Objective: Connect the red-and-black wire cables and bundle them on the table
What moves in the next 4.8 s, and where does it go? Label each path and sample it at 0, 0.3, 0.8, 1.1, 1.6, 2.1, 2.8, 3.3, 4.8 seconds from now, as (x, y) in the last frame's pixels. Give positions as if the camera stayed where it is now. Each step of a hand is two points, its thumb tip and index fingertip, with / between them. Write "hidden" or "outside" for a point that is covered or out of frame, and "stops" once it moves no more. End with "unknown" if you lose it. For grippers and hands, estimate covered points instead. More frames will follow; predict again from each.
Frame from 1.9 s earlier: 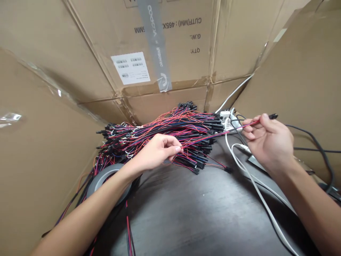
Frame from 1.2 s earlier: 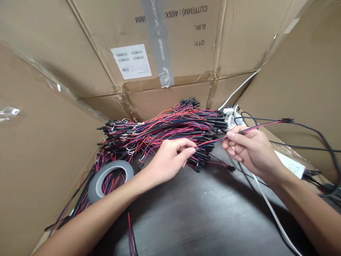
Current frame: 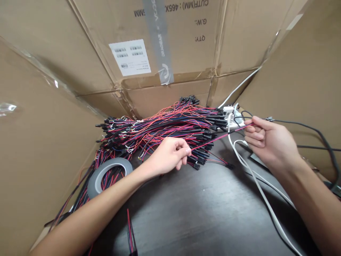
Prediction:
red-and-black wire cable: (192, 150) (193, 151) (196, 152) (201, 153) (199, 154) (198, 158) (155, 129) (162, 141) (162, 175)
left hand: (191, 151)/(189, 158) (192, 151)/(191, 158) (196, 152)/(196, 155) (201, 155)/(199, 162) (201, 156)/(201, 162) (196, 183)/(206, 163) (161, 125)/(169, 129) (172, 135)/(188, 149) (164, 165)/(168, 159)
right hand: (249, 119)/(250, 123) (252, 119)/(253, 123) (226, 130)/(229, 133) (211, 145)/(216, 149) (219, 138)/(232, 146) (226, 130)/(228, 136) (223, 158)/(222, 188) (167, 197)/(152, 152) (160, 168)/(171, 198)

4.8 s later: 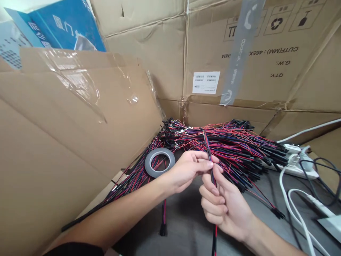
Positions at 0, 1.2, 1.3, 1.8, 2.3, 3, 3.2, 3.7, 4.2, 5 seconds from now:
red-and-black wire cable: (212, 171) (170, 188) (134, 184) hidden hidden hidden hidden hidden hidden hidden
gray tape roll: (160, 162) (160, 162) (160, 162) (171, 160) (203, 196) (204, 200) stops
smaller bundle of red-and-black cables: (133, 178) (133, 178) (133, 178) (132, 179) (139, 174) (133, 175) (134, 178) (127, 191) (124, 201) (123, 213)
left hand: (218, 164)/(219, 162) (169, 200)/(174, 205) (137, 189)/(140, 195) (135, 185)/(134, 182) (144, 180)/(141, 165) (134, 183)/(133, 170) (134, 187)/(131, 175) (112, 219)/(113, 210) (105, 232)/(110, 226) (95, 252)/(100, 246)
right hand: (214, 165)/(215, 193) (214, 168)/(209, 174) (190, 183)/(185, 182) (176, 180)/(176, 180) (202, 214)/(209, 217) (165, 156)/(164, 157) (155, 152)/(157, 153) (148, 162)/(140, 157) (154, 176)/(131, 174) (147, 174)/(145, 174)

